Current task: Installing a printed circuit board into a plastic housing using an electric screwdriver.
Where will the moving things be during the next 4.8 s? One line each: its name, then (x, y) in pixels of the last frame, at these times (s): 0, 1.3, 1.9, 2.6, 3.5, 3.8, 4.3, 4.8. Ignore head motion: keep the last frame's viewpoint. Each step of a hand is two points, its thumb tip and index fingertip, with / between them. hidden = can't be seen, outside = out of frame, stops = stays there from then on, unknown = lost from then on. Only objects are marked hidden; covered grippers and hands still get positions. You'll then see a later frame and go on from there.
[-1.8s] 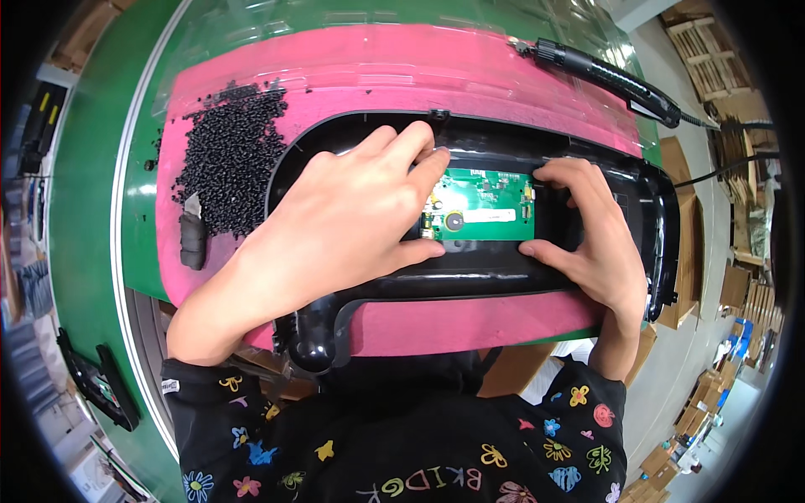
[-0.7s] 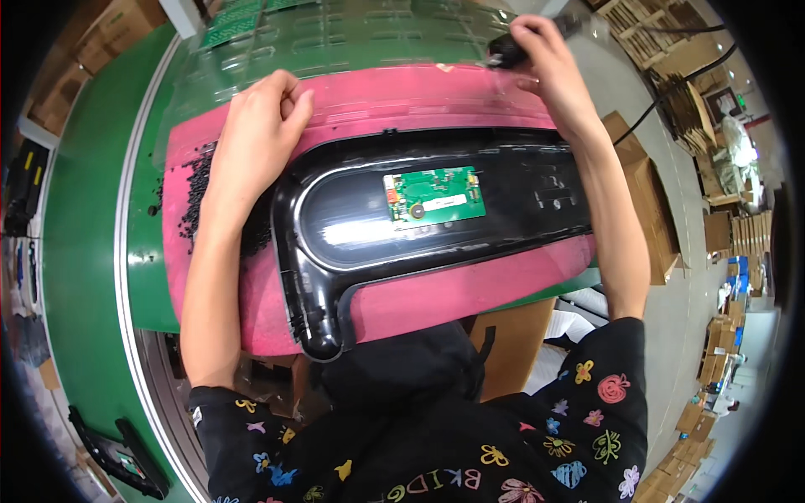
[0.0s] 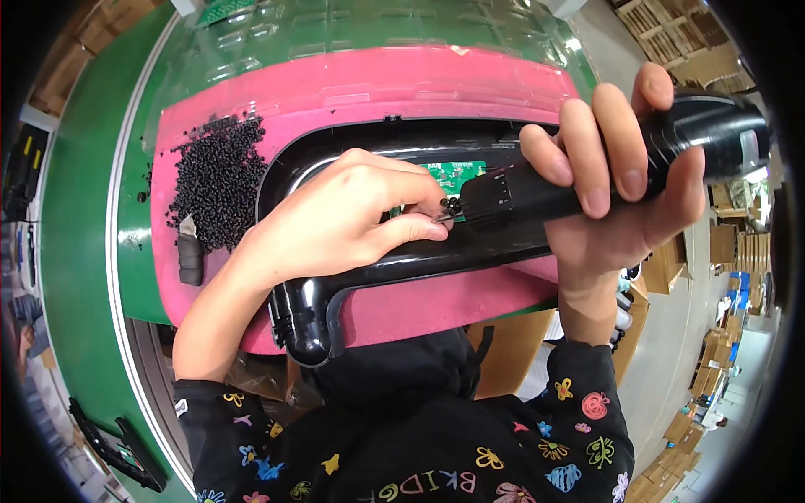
black electric screwdriver: (610, 166) (606, 143) (601, 116) (591, 198) (549, 154) (525, 114) (483, 69) (511, 103)
left hand: (438, 228)/(425, 210) (414, 193)/(413, 184) (415, 197)/(408, 196) (428, 222)/(422, 201) (385, 126)/(356, 134) (373, 140)/(373, 130) (380, 160)/(386, 150) (387, 163)/(390, 154)
right hand: (710, 166)/(665, 92) (620, 127)/(601, 90) (584, 98)/(564, 70) (711, 233)/(691, 161) (611, 196)/(570, 89) (584, 164)/(510, 34) (517, 116)/(431, 28) (505, 134)/(454, 36)

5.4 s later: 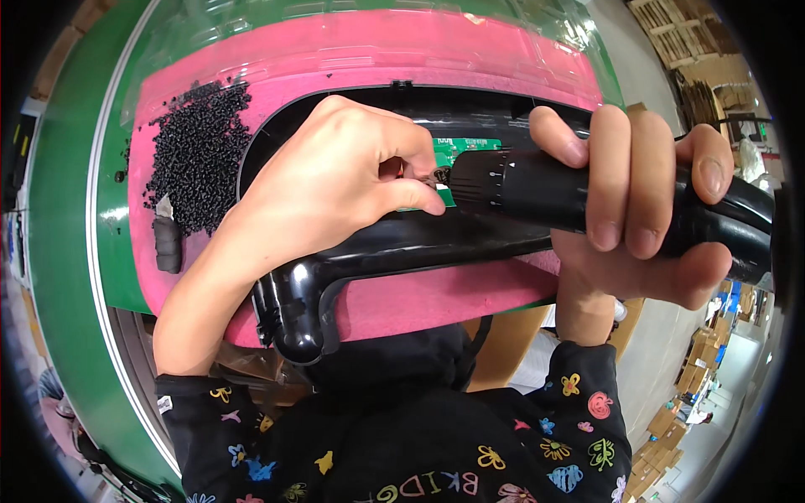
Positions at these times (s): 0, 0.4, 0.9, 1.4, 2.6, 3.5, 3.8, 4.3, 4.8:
black electric screwdriver: (610, 199) (608, 194) (596, 155) (579, 141) (644, 183) (663, 155) (663, 159) (664, 155) (602, 84)
green printed circuit board: (449, 163) (449, 163) (449, 163) (449, 163) (449, 163) (449, 163) (449, 163) (449, 163) (458, 207)
handful of small black screws: (439, 177) (431, 184) hidden hidden (445, 178) (413, 156) (404, 150) (406, 151) hidden
left hand: (423, 199)/(406, 176) (420, 192)/(412, 173) (412, 114)/(374, 136) (397, 141)/(378, 120) (428, 189)/(419, 167) (403, 175)/(414, 138) (395, 160)/(406, 142) (395, 158)/(406, 142) (360, 144)/(341, 126)
right hand: (713, 316)/(727, 191) (698, 269)/(689, 130) (634, 321)/(545, 37) (586, 318)/outside (724, 330)/(724, 73) (690, 136)/(627, 89) (703, 167)/(643, 96) (689, 176)/(616, 97) (661, 81)/(645, 81)

